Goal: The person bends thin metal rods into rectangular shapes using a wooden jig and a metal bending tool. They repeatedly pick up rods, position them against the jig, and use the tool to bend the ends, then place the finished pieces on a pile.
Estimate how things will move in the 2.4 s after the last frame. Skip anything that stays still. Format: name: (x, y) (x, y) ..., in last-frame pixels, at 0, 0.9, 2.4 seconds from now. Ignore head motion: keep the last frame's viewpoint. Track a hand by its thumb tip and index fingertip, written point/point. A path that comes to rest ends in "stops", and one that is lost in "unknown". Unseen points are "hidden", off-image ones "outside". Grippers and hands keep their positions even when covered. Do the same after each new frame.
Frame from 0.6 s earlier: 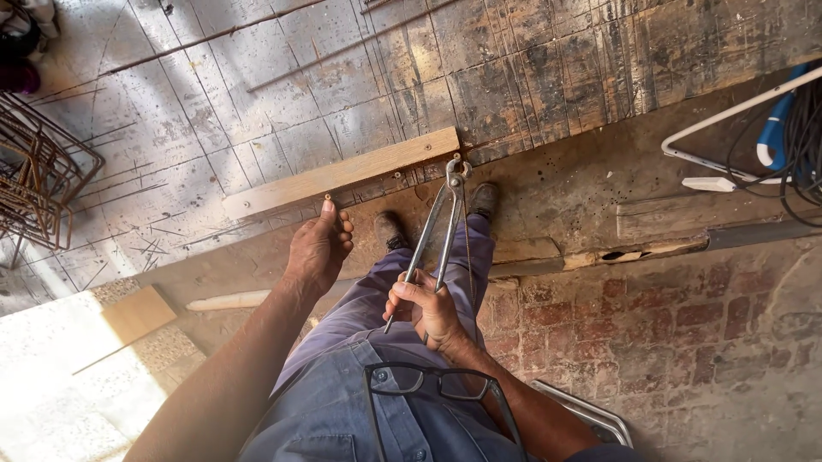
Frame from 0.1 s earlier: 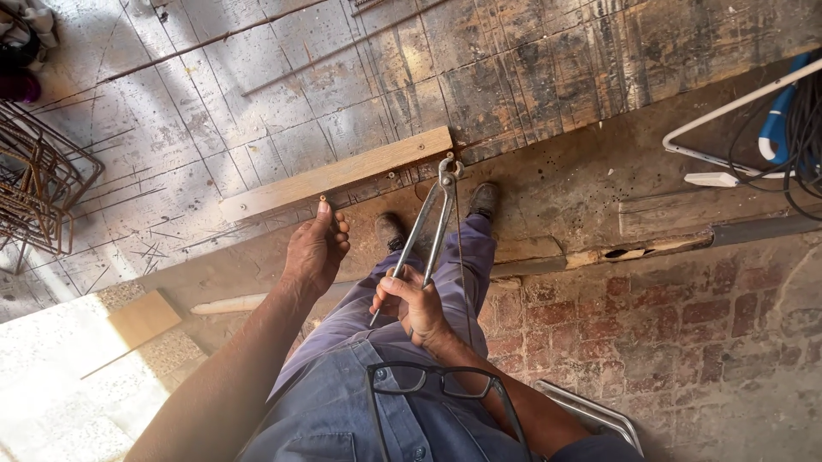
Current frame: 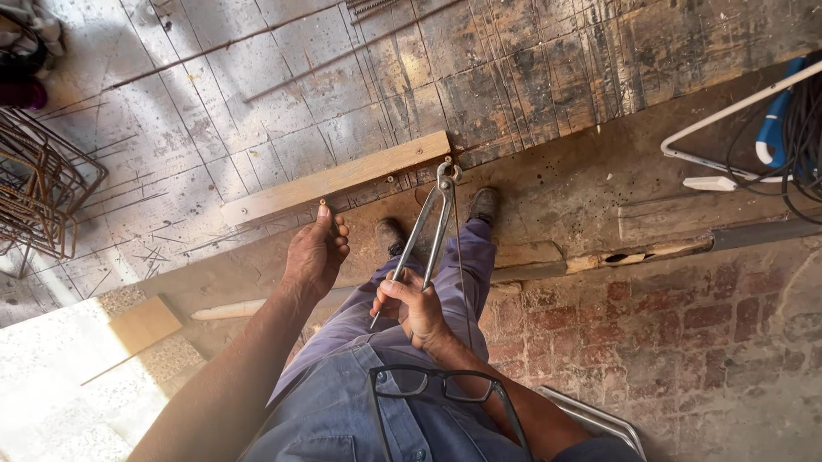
steel pincers: (430, 228) (506, 226) (551, 166)
thin bent metal rod: (455, 189) (453, 175) (420, 141)
left hand: (324, 203)/(340, 218) (323, 205)/(340, 217) (362, 277)/(369, 264)
right hand: (381, 279)/(386, 280) (477, 277)/(483, 275) (557, 257)/(556, 250)

